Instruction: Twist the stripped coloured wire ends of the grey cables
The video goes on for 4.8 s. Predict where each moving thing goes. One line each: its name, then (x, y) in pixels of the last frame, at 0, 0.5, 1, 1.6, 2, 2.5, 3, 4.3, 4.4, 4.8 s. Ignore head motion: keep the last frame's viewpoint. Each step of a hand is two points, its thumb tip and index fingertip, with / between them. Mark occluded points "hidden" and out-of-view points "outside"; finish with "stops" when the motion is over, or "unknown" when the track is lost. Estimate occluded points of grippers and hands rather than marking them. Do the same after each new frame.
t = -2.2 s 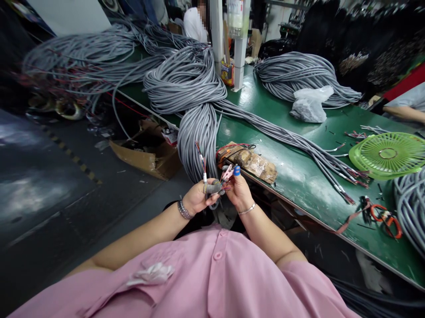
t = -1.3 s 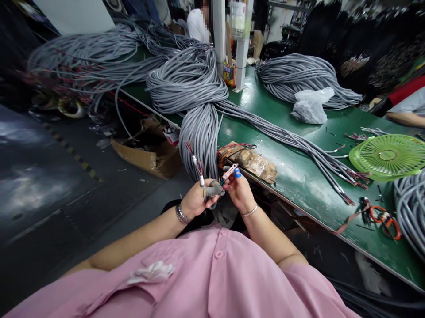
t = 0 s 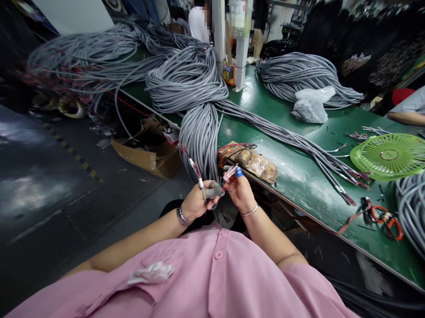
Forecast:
grey cable ends with coloured wires: (202, 185) (204, 185) (200, 188) (201, 187) (197, 190) (199, 190) (202, 194) stops
right hand: (238, 168)/(228, 169) (237, 167)/(228, 169) (237, 168)/(227, 171) (237, 166)/(227, 169) (240, 167)/(228, 171) (226, 182)/(224, 185) (220, 190)/(224, 191) (217, 188)/(221, 190) stops

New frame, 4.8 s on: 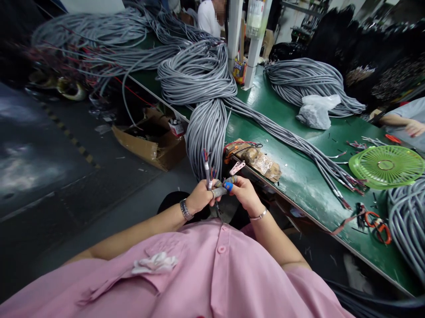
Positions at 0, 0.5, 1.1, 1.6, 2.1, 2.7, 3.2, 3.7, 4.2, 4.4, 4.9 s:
grey cable ends with coloured wires: (209, 185) (204, 178) (211, 179) (212, 189) (207, 185) (205, 184) (206, 179) stops
left hand: (226, 191)/(221, 196) (224, 181)/(220, 186) (230, 182)/(226, 187) (230, 192)/(227, 196) (226, 188)/(225, 191) (224, 185)/(222, 190) (226, 181)/(226, 185) stops
right hand: (225, 184)/(226, 185) (248, 167)/(234, 174) (247, 162)/(235, 166) (231, 184)/(231, 185) (238, 184)/(236, 179) (229, 183)/(230, 184) (244, 166)/(233, 171) (247, 161)/(234, 166) stops

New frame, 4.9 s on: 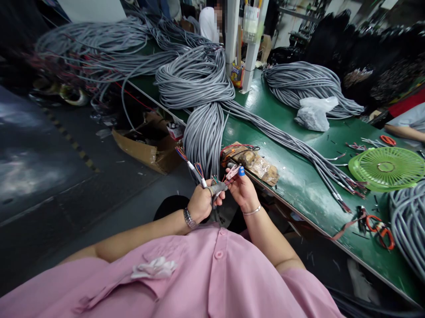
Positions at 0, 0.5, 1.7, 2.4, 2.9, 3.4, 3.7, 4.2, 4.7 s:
grey cable ends with coloured wires: (204, 184) (208, 193) (199, 186) (208, 181) (204, 185) (206, 183) (204, 183) (207, 193) (201, 186)
left hand: (223, 184)/(222, 190) (227, 195)/(224, 200) (220, 188)/(219, 191) (227, 185)/(226, 189) (225, 187)/(224, 190) (226, 186)/(225, 188) (224, 186)/(223, 190) (226, 196)/(223, 200) (222, 188)/(220, 192)
right hand: (241, 167)/(231, 169) (227, 189)/(229, 190) (239, 176)/(230, 180) (242, 167)/(231, 169) (243, 168)/(232, 171) (242, 164)/(231, 171) (246, 168)/(229, 174) (226, 190)/(227, 189) (237, 180)/(234, 184)

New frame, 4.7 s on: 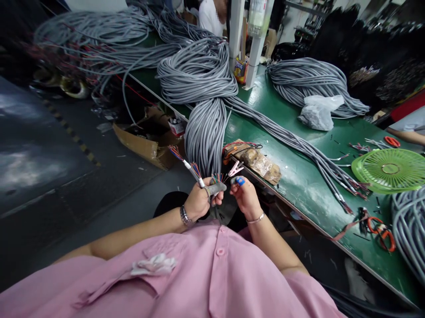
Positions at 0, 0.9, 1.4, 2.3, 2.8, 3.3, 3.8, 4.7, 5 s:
grey cable ends with coloured wires: (202, 183) (204, 182) (205, 182) (197, 191) (209, 217) (211, 215) (160, 195) (181, 222) (187, 221)
left hand: (223, 185)/(222, 189) (225, 185)/(224, 189) (225, 183)/(223, 187) (216, 189)/(222, 191) (216, 218)/(216, 219) (213, 219)/(215, 220) (184, 189)/(190, 182) (194, 216)/(208, 220) (202, 225)/(199, 234)
right hand: (238, 178)/(235, 182) (250, 164)/(234, 169) (243, 165)/(234, 169) (247, 189)/(239, 188) (210, 227)/(208, 216) (209, 228)/(207, 224) (229, 208)/(230, 206) (194, 244)/(191, 240) (208, 229)/(202, 224)

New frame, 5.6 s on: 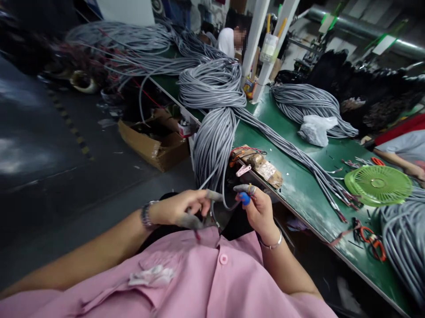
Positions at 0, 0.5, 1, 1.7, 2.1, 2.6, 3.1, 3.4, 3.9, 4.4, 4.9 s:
grey cable ends with coloured wires: (222, 203) (210, 186) (215, 188) (211, 186) (210, 182) (215, 185) (212, 186) stops
right hand: (239, 197)/(233, 192) (229, 194)/(230, 193) (228, 187)/(230, 190) (230, 187)/(231, 189) (231, 187)/(231, 190) (230, 184)/(229, 184) (228, 185)/(228, 185) (229, 186)/(229, 186) (229, 186)/(228, 186) (227, 187)/(227, 188) (235, 181)/(230, 184)

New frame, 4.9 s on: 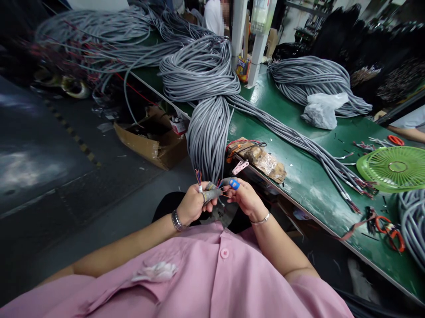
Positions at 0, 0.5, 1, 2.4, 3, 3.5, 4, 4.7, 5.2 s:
grey cable ends with coloured wires: (202, 190) (203, 189) (202, 185) (215, 177) (213, 178) (212, 181) (215, 182) (216, 181) (211, 183)
left hand: (218, 191)/(214, 198) (222, 189)/(218, 196) (220, 185)/(218, 190) (231, 184)/(226, 188) (230, 180)/(225, 185) (229, 183)/(226, 187) (232, 182)/(228, 187) (233, 181)/(229, 187) (228, 182)/(224, 187)
right hand: (230, 181)/(226, 185) (224, 185)/(227, 187) (226, 186)/(228, 187) (255, 162)/(237, 166) (247, 161)/(238, 166) (252, 163)/(238, 165) (250, 162)/(236, 164) (250, 160)/(237, 164) (251, 162)/(239, 164)

